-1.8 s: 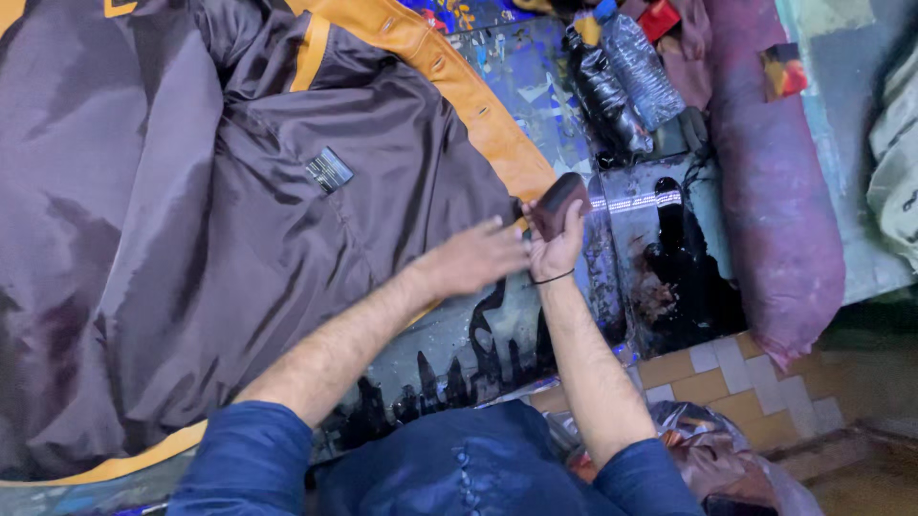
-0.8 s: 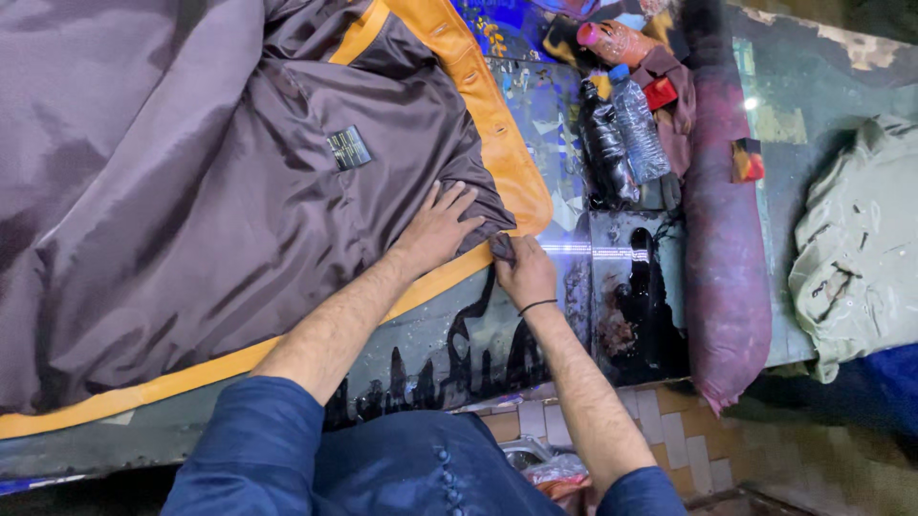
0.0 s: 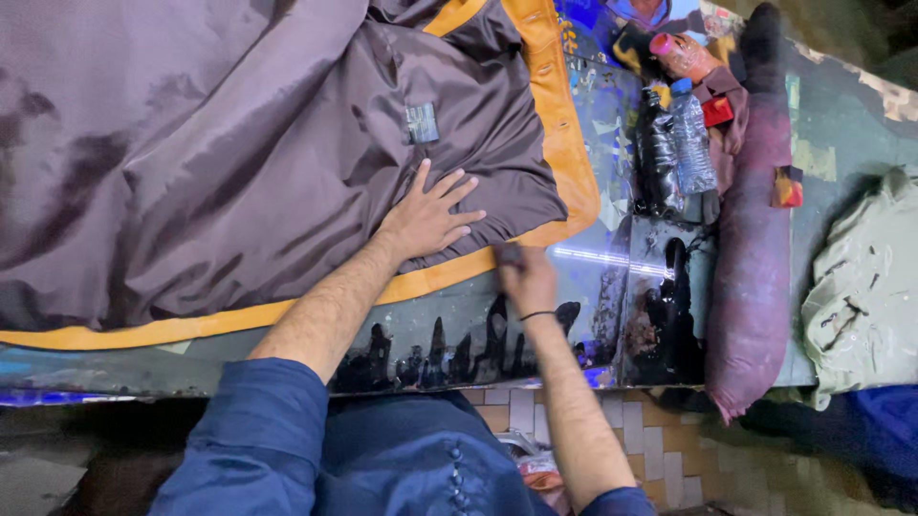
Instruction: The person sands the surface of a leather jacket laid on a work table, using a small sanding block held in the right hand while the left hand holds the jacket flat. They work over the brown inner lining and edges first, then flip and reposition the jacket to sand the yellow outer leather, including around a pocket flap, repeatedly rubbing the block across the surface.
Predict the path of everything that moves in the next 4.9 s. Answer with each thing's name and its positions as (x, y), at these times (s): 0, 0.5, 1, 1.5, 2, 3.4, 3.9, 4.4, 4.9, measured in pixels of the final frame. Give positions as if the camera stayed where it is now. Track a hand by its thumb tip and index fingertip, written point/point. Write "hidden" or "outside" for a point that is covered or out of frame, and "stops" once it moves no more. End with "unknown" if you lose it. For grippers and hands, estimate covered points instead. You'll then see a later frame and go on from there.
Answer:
yellow leather jacket with brown lining: (258, 151) (255, 164) (241, 166) (214, 173) (219, 172) (217, 171) (224, 158) (243, 98) (324, 89)
small maroon sanding block: (508, 255) (575, 245) (415, 301) (286, 323) (231, 348) (273, 334) (237, 349) (493, 269) (645, 246)
left hand: (468, 235)/(483, 214) (451, 252)/(473, 237) (359, 284)/(379, 262) (260, 312)/(285, 300) (190, 308)/(208, 294) (212, 294)/(200, 292) (198, 292)/(185, 293) (212, 284)/(203, 274) (538, 290)/(556, 264)
right hand: (499, 260)/(500, 246) (566, 255)/(561, 239) (429, 314)/(415, 292) (326, 327)/(312, 313) (249, 351)/(230, 336) (302, 345)/(306, 324) (268, 357)/(263, 330) (507, 273)/(513, 253) (637, 233)/(647, 233)

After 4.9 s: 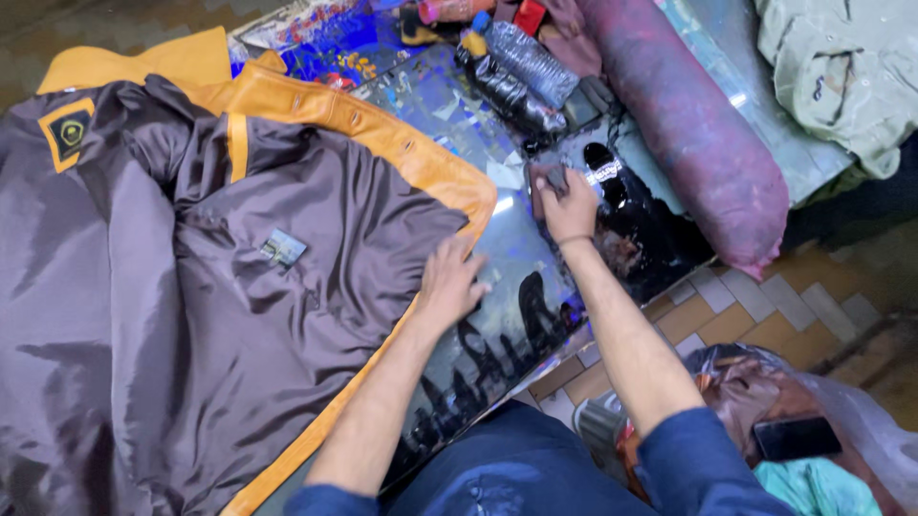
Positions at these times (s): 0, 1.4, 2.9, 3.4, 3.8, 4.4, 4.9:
yellow leather jacket with brown lining: (186, 287) (201, 250) (210, 334) (189, 368) (176, 380) (148, 399) (136, 384)
small maroon sanding block: (548, 185) (496, 189) (448, 296) (428, 329) (403, 368) (347, 415) (236, 514)
left hand: (484, 290)/(482, 258) (449, 243)/(449, 236) (403, 339)/(403, 306) (368, 368)/(366, 354) (345, 397)/(344, 378) (258, 488)/(249, 476) outside
right hand: (531, 181)/(542, 172) (498, 199)/(500, 183) (466, 287)/(463, 270) (431, 338)/(426, 317) (401, 366)/(410, 357) (341, 433)/(335, 419) outside/(227, 510)

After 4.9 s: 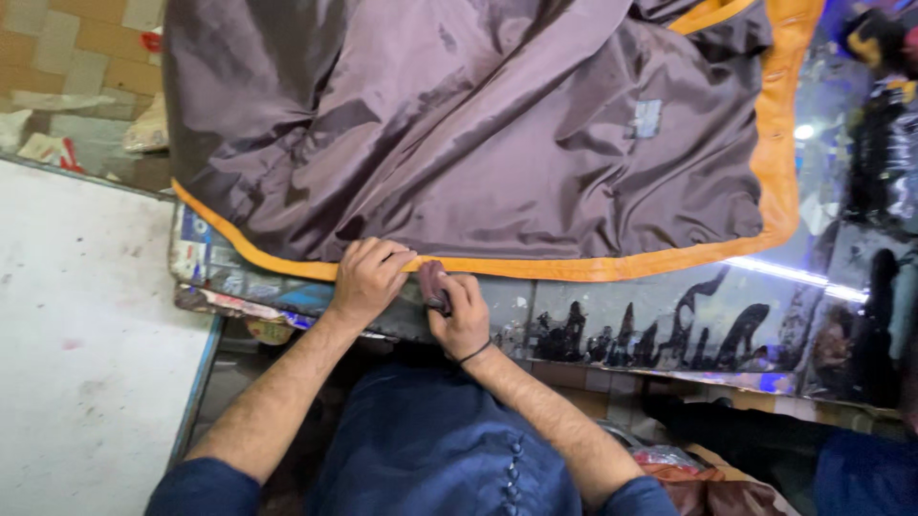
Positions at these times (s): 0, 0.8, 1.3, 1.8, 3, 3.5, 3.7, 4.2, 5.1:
yellow leather jacket with brown lining: (466, 122) (448, 128) (492, 107) (592, 91) (698, 114) (607, 123) (542, 116) (560, 112) (540, 137)
small maroon sanding block: (433, 284) (599, 301) (719, 334) (831, 370) (897, 367) (823, 354) (858, 356) (841, 350) (849, 353)
left hand: (403, 271)/(410, 254) (403, 273)/(410, 262) (500, 281)/(552, 259) (652, 185)/(663, 168) (811, 124)/(778, 60) (558, 283)/(577, 252) (478, 267)/(447, 226) (418, 278)/(407, 218) (493, 293)/(499, 279)
right hand: (432, 302)/(437, 276) (594, 297)/(605, 293) (736, 330)/(745, 331) (821, 366)/(840, 365) (882, 373)/(891, 364) (848, 375)/(842, 353) (850, 361)/(849, 347) (860, 361)/(863, 361) (842, 339)/(852, 347)

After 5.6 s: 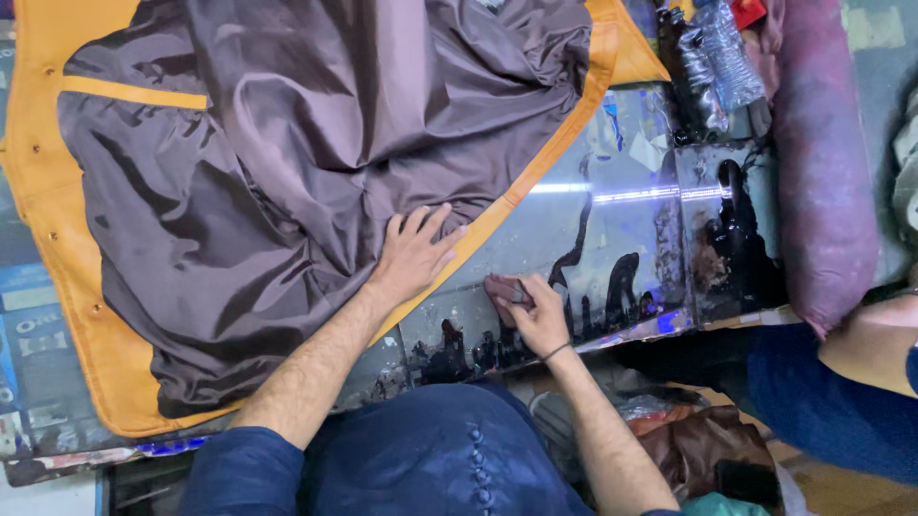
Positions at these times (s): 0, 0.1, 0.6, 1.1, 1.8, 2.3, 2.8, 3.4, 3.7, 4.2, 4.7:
yellow leather jacket with brown lining: (316, 165) (312, 168) (313, 165) (313, 170) (304, 193) (300, 196) (299, 202) (298, 186) (306, 170) (324, 157) (332, 154)
small maroon sanding block: (506, 294) (507, 267) (490, 222) (448, 259) (490, 263) (347, 349) (408, 291) (489, 225) (537, 192) (544, 228) (527, 212)
left hand: (452, 257)/(462, 230) (444, 246)/(454, 221) (432, 238)/(448, 217) (427, 232)/(443, 216) (371, 347)/(387, 328) (343, 317)/(352, 303) (332, 315)/(351, 302) (327, 312)/(344, 294) (366, 357)/(372, 332) (332, 329)/(331, 301) (318, 322)/(319, 299)
right hand: (506, 299)/(507, 279) (496, 278)/(502, 261) (511, 214)/(514, 198) (469, 265)/(464, 243) (481, 259)/(486, 249) (375, 333)/(369, 310) (392, 306)/(395, 297) (490, 230)/(496, 212) (534, 194)/(545, 182) (542, 224)/(547, 217) (512, 222)/(523, 220)

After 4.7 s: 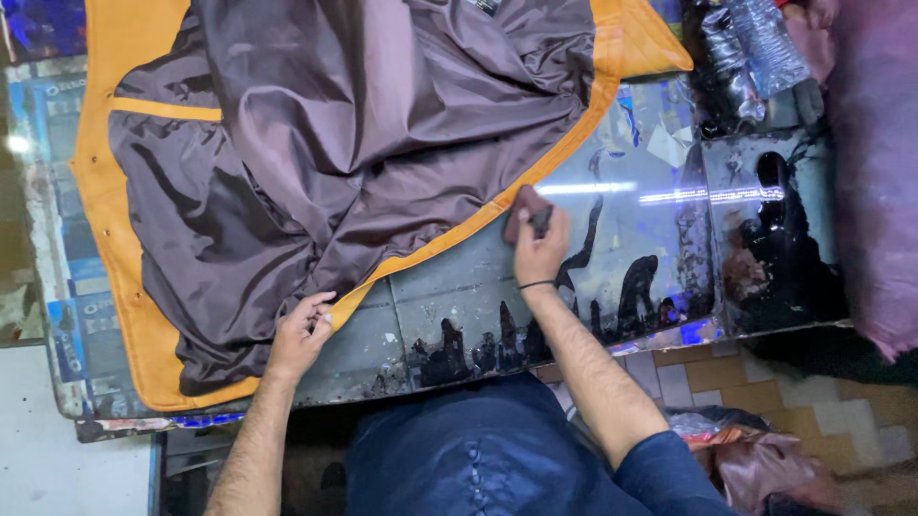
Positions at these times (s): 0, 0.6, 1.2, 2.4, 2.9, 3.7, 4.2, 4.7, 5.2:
yellow leather jacket with brown lining: (344, 158) (334, 161) (307, 180) (305, 157) (333, 150) (344, 165) (334, 160) (337, 162) (354, 177)
small maroon sanding block: (528, 212) (397, 291) (344, 333) (482, 368) (507, 374) (457, 324) (497, 236) (467, 262) (368, 349)
left hand: (329, 317)/(330, 295) (333, 319)/(336, 299) (334, 344)/(327, 312) (411, 286)/(406, 275) (453, 276)/(462, 250) (336, 358)/(352, 325) (338, 360)/(358, 327) (345, 360)/(364, 327) (350, 369)/(364, 342)
right hand: (512, 222)/(524, 221) (433, 284)/(433, 258) (372, 342)/(360, 313) (478, 364)/(493, 352) (509, 371)/(514, 354) (457, 326)/(470, 307) (496, 252)/(497, 231) (459, 274)/(456, 257) (399, 357)/(382, 324)

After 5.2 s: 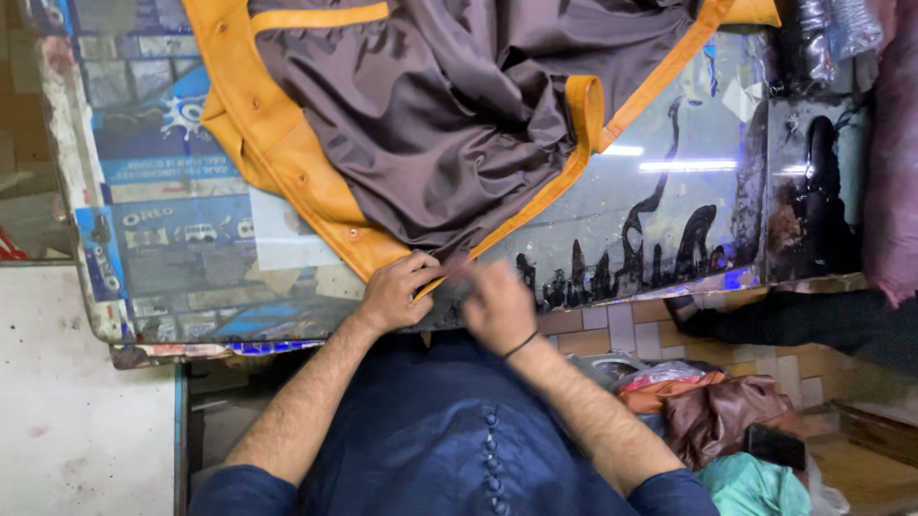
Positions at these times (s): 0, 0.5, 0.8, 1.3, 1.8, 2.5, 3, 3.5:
yellow leather jacket with brown lining: (452, 93) (433, 108) (428, 117) (425, 115) (407, 109) (406, 111) (443, 53) outside
small maroon sanding block: (460, 274) (469, 290) (441, 314) (395, 342) (444, 328) (461, 330) (519, 347) (536, 370)
left hand: (428, 297)/(445, 269) (421, 312)/(435, 276) (405, 323)/(410, 298) (389, 309)/(392, 299) (408, 306)/(408, 293) (400, 308)/(401, 298) (210, 19)/(197, 6) outside
right hand: (490, 284)/(480, 249) (472, 303)/(469, 277) (449, 333)/(445, 310) (415, 360)/(404, 333) (450, 334)/(455, 311) (472, 327)/(487, 315) (517, 345)/(526, 331) (529, 363)/(551, 357)

